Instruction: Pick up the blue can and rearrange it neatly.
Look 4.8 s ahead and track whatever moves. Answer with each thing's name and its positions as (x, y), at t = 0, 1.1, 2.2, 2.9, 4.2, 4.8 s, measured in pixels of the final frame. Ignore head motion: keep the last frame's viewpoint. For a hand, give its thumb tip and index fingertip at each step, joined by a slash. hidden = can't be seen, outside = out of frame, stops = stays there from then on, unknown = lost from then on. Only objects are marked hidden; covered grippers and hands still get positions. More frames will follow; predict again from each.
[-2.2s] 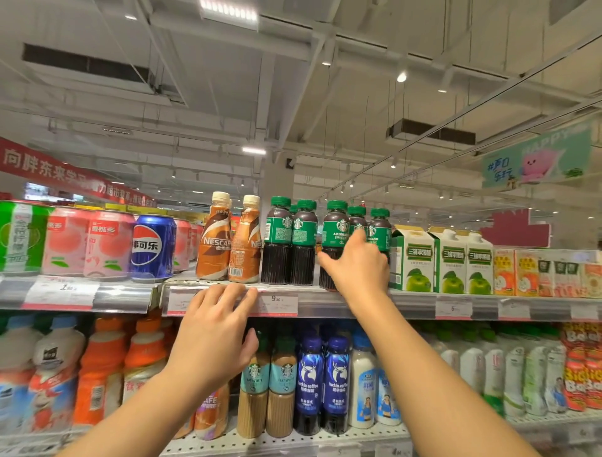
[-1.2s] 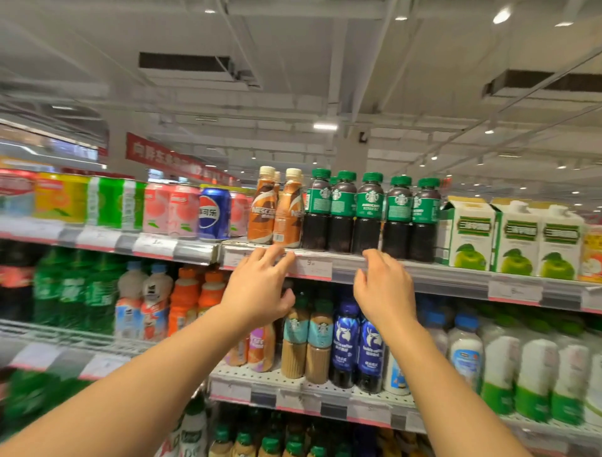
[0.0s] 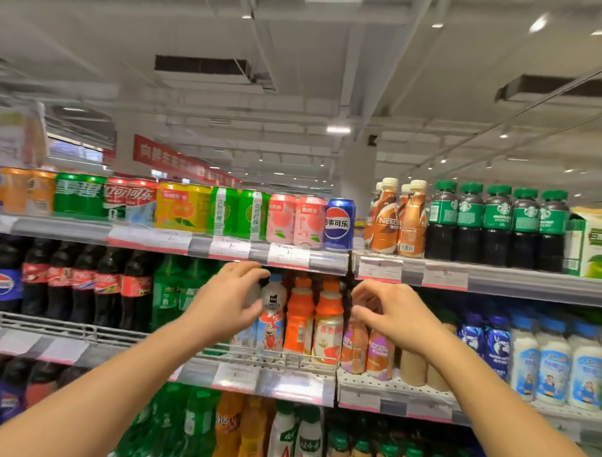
blue Pepsi can: (339, 224) (340, 225) (340, 267) (116, 262) outside outside
left hand: (263, 298)/(269, 268) (267, 293)/(270, 255) (249, 311)/(251, 303) (12, 275)/(28, 276) outside outside
right hand: (352, 308)/(350, 297) (324, 218)/(349, 204) (318, 282)/(349, 236) (85, 273)/(118, 237) outside outside

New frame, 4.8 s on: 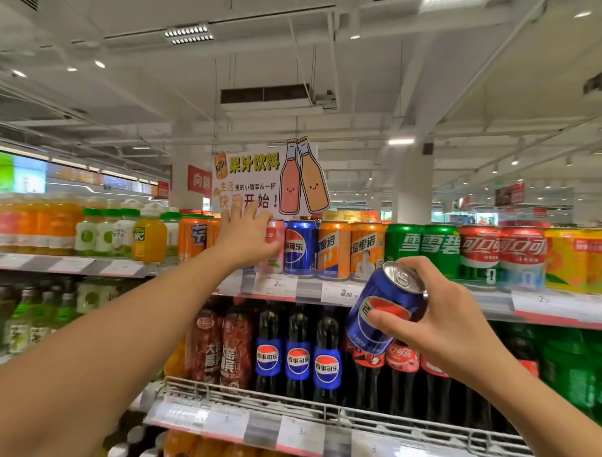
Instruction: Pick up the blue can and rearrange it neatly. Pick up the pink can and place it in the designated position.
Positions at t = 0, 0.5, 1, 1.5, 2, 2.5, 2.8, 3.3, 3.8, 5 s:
blue Pepsi can: (386, 307) (338, 265) (272, 227) (263, 243) (267, 244) stops
pink peach drink can: (272, 246) (263, 236) (203, 260) (167, 294) (194, 300) (281, 324) (387, 342) (593, 381) outside outside
left hand: (282, 238)/(270, 212) (273, 241)/(261, 209) (216, 259)/(198, 215) (179, 294)/(162, 246) (206, 300)/(191, 250) (296, 309)/(280, 258) (410, 328)/(389, 267) outside/(588, 300) outside outside
right hand: (370, 318)/(389, 278) (322, 275)/(340, 236) (257, 234)/(274, 201) (248, 242)/(265, 216) (261, 241)/(270, 217) (296, 334)/(304, 290) (398, 372)/(393, 308) (599, 395)/(583, 346) outside outside

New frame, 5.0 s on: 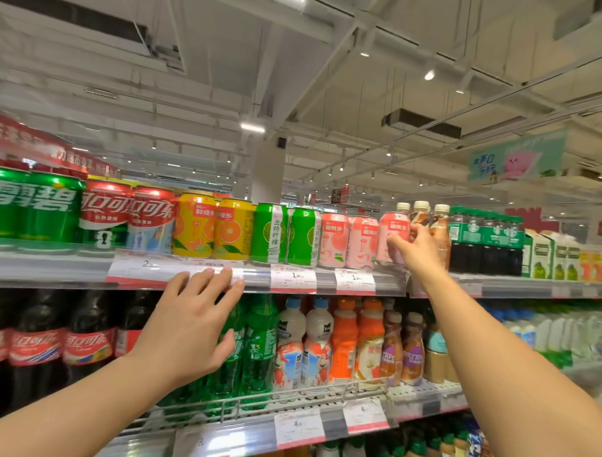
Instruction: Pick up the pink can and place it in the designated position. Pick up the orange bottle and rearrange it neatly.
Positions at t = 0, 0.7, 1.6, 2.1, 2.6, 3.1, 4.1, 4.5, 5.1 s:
left hand: (227, 337)/(229, 291) (229, 341)/(230, 291) (232, 340)/(231, 290) (228, 338)/(233, 303) outside outside outside outside outside
right hand: (386, 237)/(401, 225) (383, 247)/(394, 235) (375, 296)/(379, 280) (330, 326)/(329, 321) outside/(236, 438) outside outside outside outside

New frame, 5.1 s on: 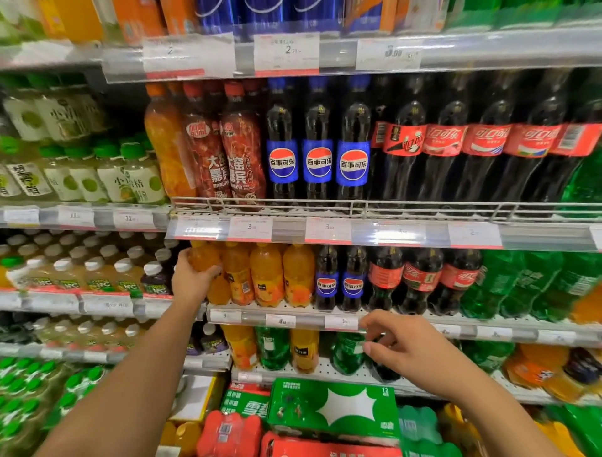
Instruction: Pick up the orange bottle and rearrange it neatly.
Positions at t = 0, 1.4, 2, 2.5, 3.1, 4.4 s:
orange Fanta soda bottle: (209, 270) outside outside outside outside outside
left hand: (222, 262)/(195, 250) outside outside outside outside outside
right hand: (364, 344)/(358, 327) outside outside outside outside outside

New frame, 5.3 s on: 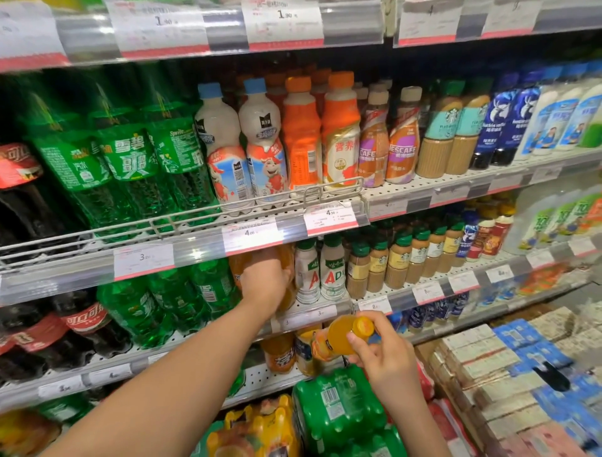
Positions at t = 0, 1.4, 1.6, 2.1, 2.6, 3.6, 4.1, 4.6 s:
orange Fanta soda bottle: (284, 280) (269, 277) (269, 277) (269, 277) (273, 277) (275, 275) (275, 275) hidden
orange juice bottle with yellow cap: (340, 337) (310, 349) (278, 363) (212, 391) (144, 406) (44, 443) outside outside
left hand: (289, 265)/(277, 275) (262, 372)/(268, 354) (288, 406)/(272, 335) (231, 402)/(209, 354) (155, 411)/(128, 376) (47, 437)/(7, 409) outside outside
right hand: (349, 335)/(353, 324) (315, 340)/(320, 330) (279, 352)/(283, 342) (226, 331)/(229, 318) (274, 271)/(278, 257) (239, 317)/(245, 293) (25, 389)/(28, 367) outside

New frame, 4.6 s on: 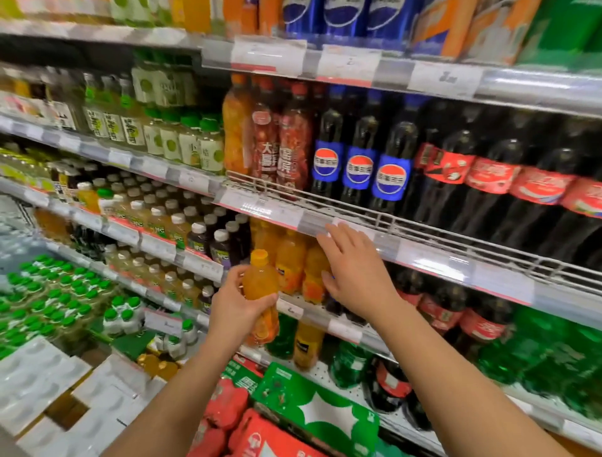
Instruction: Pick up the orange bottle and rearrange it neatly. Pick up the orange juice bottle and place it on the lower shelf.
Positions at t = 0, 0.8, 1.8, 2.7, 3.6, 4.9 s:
orange juice bottle with yellow cap: (261, 297) (235, 245) (245, 247) stops
NFC orange juice bottle with white cap: (193, 14) (193, 14) (193, 14) (193, 14) (193, 14) outside
left hand: (279, 295)/(254, 268) (247, 243)/(227, 226) (252, 246)/(237, 224) (162, 292)/(169, 283) (95, 42)/(107, 29) (152, 81)/(149, 36)
right hand: (328, 275)/(324, 237) (317, 279)/(324, 236) (314, 282)/(324, 236) (264, 330)/(269, 304) (108, 112)/(136, 106) outside

